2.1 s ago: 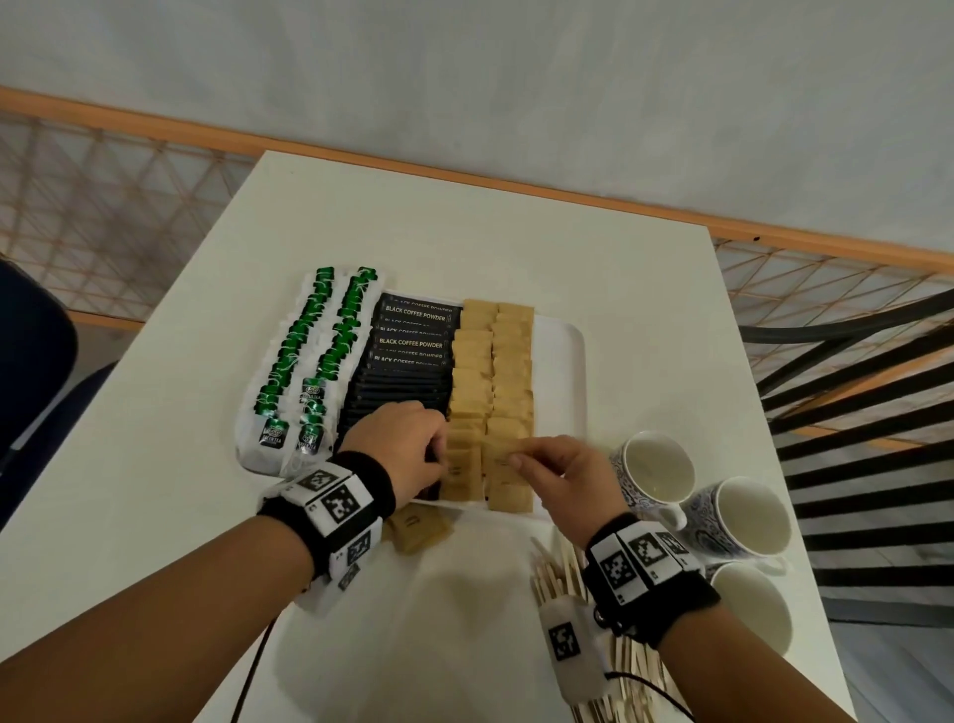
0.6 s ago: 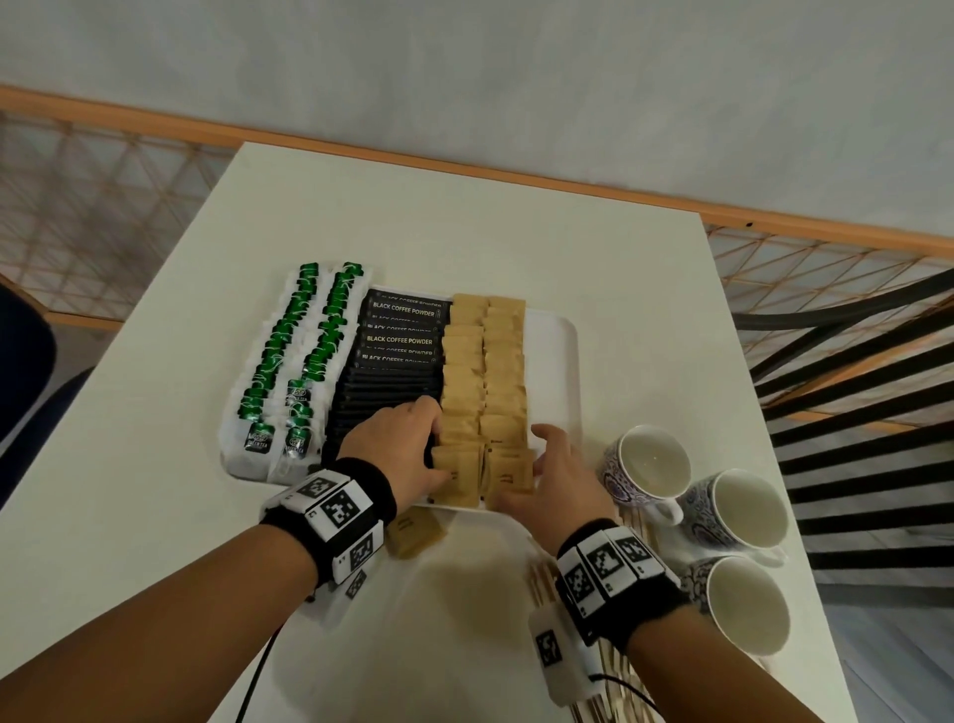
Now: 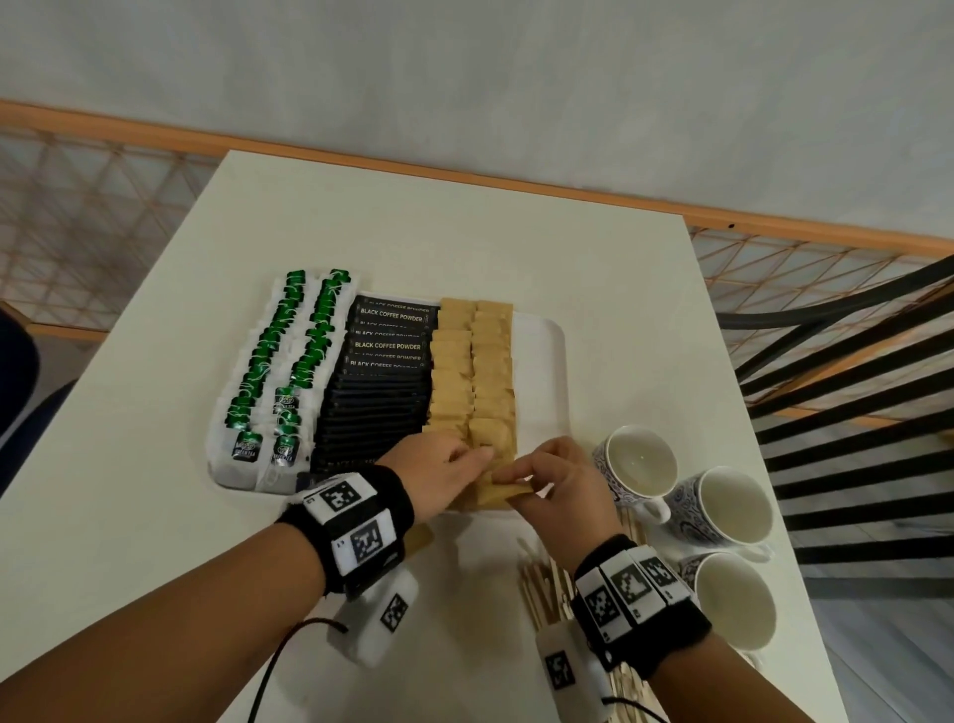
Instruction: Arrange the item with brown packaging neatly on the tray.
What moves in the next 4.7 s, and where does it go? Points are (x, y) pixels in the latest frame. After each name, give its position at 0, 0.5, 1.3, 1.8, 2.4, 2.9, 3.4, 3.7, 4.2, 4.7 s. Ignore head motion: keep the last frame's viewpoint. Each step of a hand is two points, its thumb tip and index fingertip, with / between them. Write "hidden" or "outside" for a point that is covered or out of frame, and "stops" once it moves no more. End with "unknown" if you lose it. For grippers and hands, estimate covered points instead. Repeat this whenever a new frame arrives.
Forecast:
brown sugar packet: (499, 483) (506, 463) (501, 466) (491, 466) hidden hidden hidden hidden hidden hidden
brown sugar packet: hidden hidden hidden hidden (389, 535) (379, 527) (380, 568) (384, 578) (488, 483) (486, 475)
small stack of brown sugar packets: (417, 537) (417, 537) (417, 537) (417, 537) (342, 540) (341, 538) (266, 587) (274, 583) (337, 568) (355, 564)
left hand: (490, 450)/(472, 485) (482, 471)/(476, 446) (486, 448)/(487, 448) (429, 445)/(438, 415) (333, 559)/(354, 497) (313, 621)/(342, 549) (287, 630)/(282, 547) (298, 602)/(284, 568) (342, 561)/(347, 542) (377, 570)/(367, 557)
right hand: (495, 494)/(497, 483) (514, 475)/(523, 423) (510, 473)/(508, 455) (497, 474)/(517, 422) (405, 548)/(388, 500) (398, 642)/(382, 574) (354, 607)/(369, 517) (361, 612)/(381, 555) (497, 487)/(488, 455) (495, 466)/(490, 461)

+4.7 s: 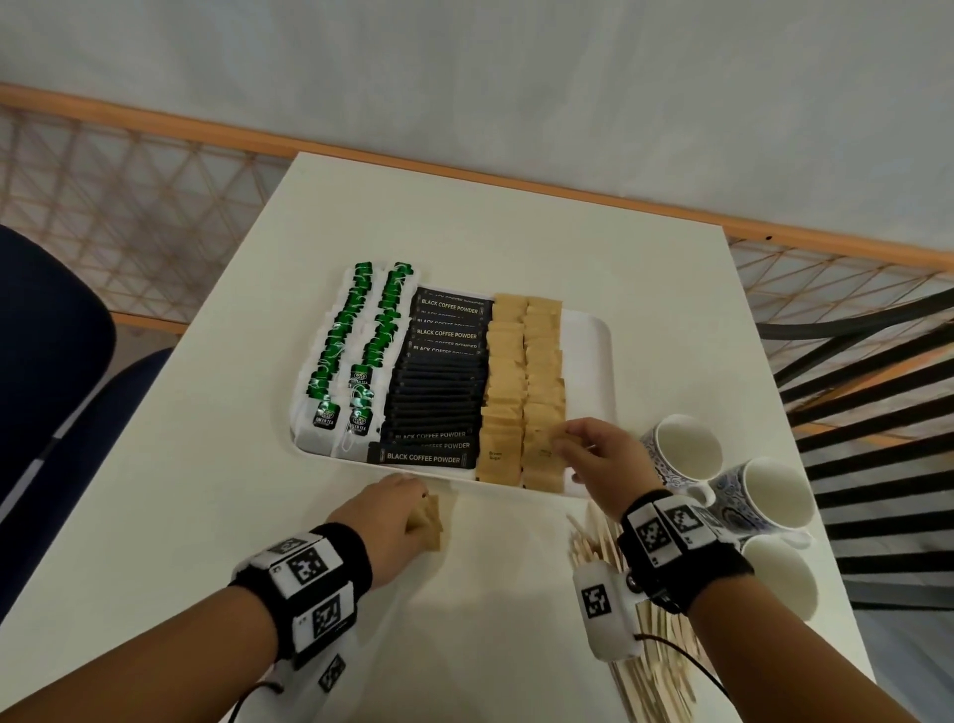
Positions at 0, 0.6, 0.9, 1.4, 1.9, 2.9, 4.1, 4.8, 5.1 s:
small stack of brown sugar packets: (428, 522) (473, 455) (473, 447) (458, 449) (477, 454) (459, 460) (436, 476) (451, 457) (466, 453)
left hand: (442, 532)/(433, 520) (493, 472)/(489, 427) (463, 458)/(484, 423) (447, 454)/(467, 422) (464, 466)/(483, 431) (458, 460)/(465, 456) (458, 409)/(469, 444) (440, 434)/(452, 441) (453, 438)/(464, 431)
right hand: (551, 444)/(549, 438) (507, 485)/(507, 451) (553, 443)/(543, 424) (546, 444)/(529, 435) (545, 449)/(543, 431) (522, 438)/(517, 416) (519, 441)/(507, 431) (508, 440)/(490, 435) (514, 424)/(499, 413)

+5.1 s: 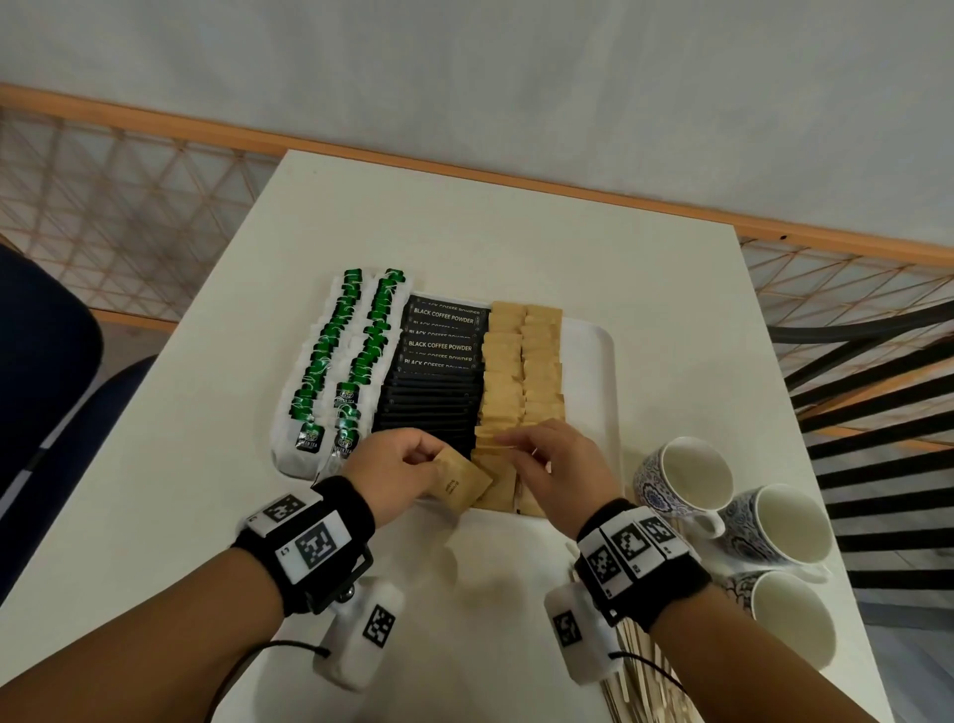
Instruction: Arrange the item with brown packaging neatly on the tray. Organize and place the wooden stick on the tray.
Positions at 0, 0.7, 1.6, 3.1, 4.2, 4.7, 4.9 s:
small stack of brown sugar packets: (458, 480) (529, 481) (539, 482) hidden hidden hidden hidden
bundle of wooden stir sticks: (634, 656) (634, 656) (634, 656) (634, 656) (653, 594) (688, 610) (690, 608)
left hand: (444, 464)/(455, 457) (514, 470)/(512, 464) (490, 477)/(506, 473) (464, 442)/(475, 415) (551, 619)/(587, 547) (597, 630)/(679, 541) (600, 640)/(676, 554)
right hand: (509, 449)/(493, 436) (543, 487)/(542, 470) (551, 489)/(532, 477) (568, 477)/(578, 415) (579, 659)/(632, 586) (594, 630)/(633, 582) (594, 648)/(628, 587)

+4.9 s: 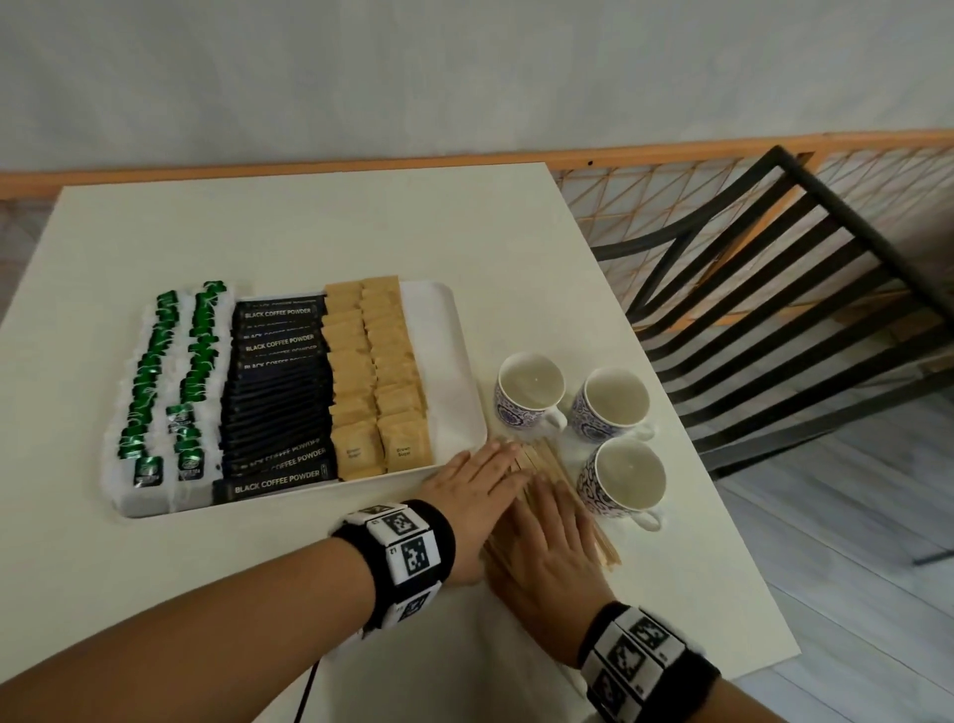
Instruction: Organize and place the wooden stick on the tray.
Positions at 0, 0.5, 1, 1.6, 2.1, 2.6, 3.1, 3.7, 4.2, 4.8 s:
bundle of wooden stir sticks: (547, 495) (535, 532) (530, 549) (512, 557) (478, 571) (409, 550) (408, 540) (367, 561) stops
left hand: (488, 553)/(533, 455) (500, 569)/(568, 455) (526, 600)/(552, 474) (540, 621)/(554, 488) (537, 646)/(526, 507) (427, 608)/(397, 491) (432, 610)/(384, 481) (213, 663)/(223, 619) (269, 612)/(264, 609) (239, 671)/(233, 562)
right hand: (484, 562)/(511, 500) (534, 666)/(543, 524) (546, 631)/(532, 544) (536, 627)/(522, 552) (532, 644)/(509, 572) (497, 600)/(501, 485) (447, 571)/(439, 498) (465, 565)/(468, 490) (469, 560)/(454, 507) (496, 570)/(474, 502)

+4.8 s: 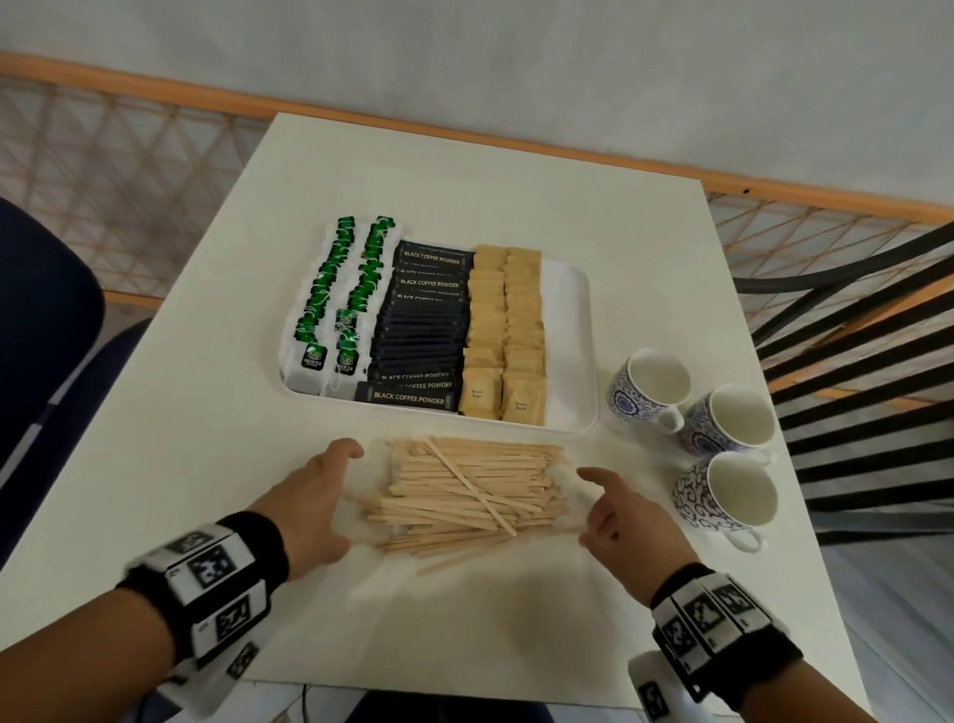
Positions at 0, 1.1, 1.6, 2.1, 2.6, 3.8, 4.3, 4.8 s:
bundle of wooden stir sticks: (471, 489) (470, 489) (472, 479) (473, 473) (480, 464) (370, 453) (398, 449) (377, 446)
pile of wooden stir sticks: hidden hidden (495, 534) (465, 529) stops
left hand: (353, 540)/(364, 451) (461, 536)/(474, 432) (452, 520)/(472, 445) (475, 493)/(474, 450) (476, 478)/(468, 448) (397, 455)/(390, 414) (395, 454)/(412, 399) (415, 363)/(384, 373)
right hand: (582, 537)/(574, 471) (467, 535)/(481, 436) (484, 501)/(476, 454) (485, 493)/(478, 453) (486, 482)/(477, 440) (303, 399)/(325, 390) (399, 459)/(401, 426) (345, 428)/(347, 397)

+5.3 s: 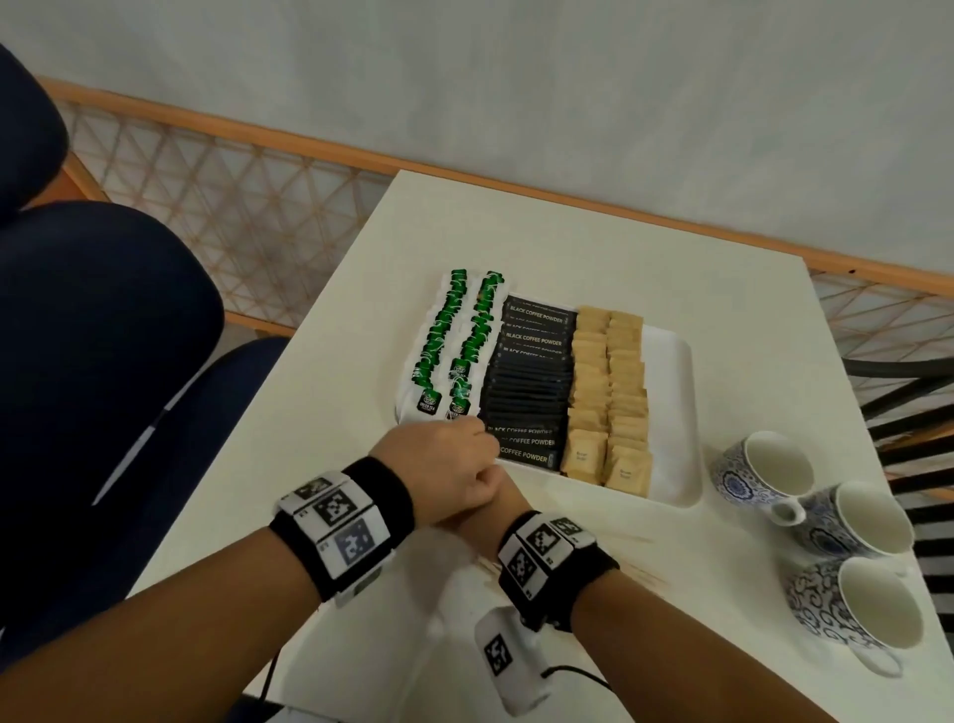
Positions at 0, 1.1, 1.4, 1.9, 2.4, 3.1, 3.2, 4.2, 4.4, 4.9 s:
bundle of wooden stir sticks: hidden (594, 320) (614, 330) (618, 337) (663, 353) (668, 364) (670, 364) (672, 373) stops
left hand: (494, 470)/(466, 483) (615, 271)/(612, 293) (654, 291)/(647, 329) (663, 311)/(661, 329) (686, 312)/(660, 338) (659, 325)/(661, 327) (659, 325)/(662, 329) (656, 321)/(674, 326) (653, 322)/(675, 326) (660, 330)/(690, 326)
right hand: (430, 499)/(431, 470) (695, 347)/(631, 357) (677, 319)/(617, 328) (599, 381)/(597, 368) (641, 378)/(646, 386) (659, 382)/(679, 387) (661, 380)/(681, 385) (669, 431)/(652, 423) stops

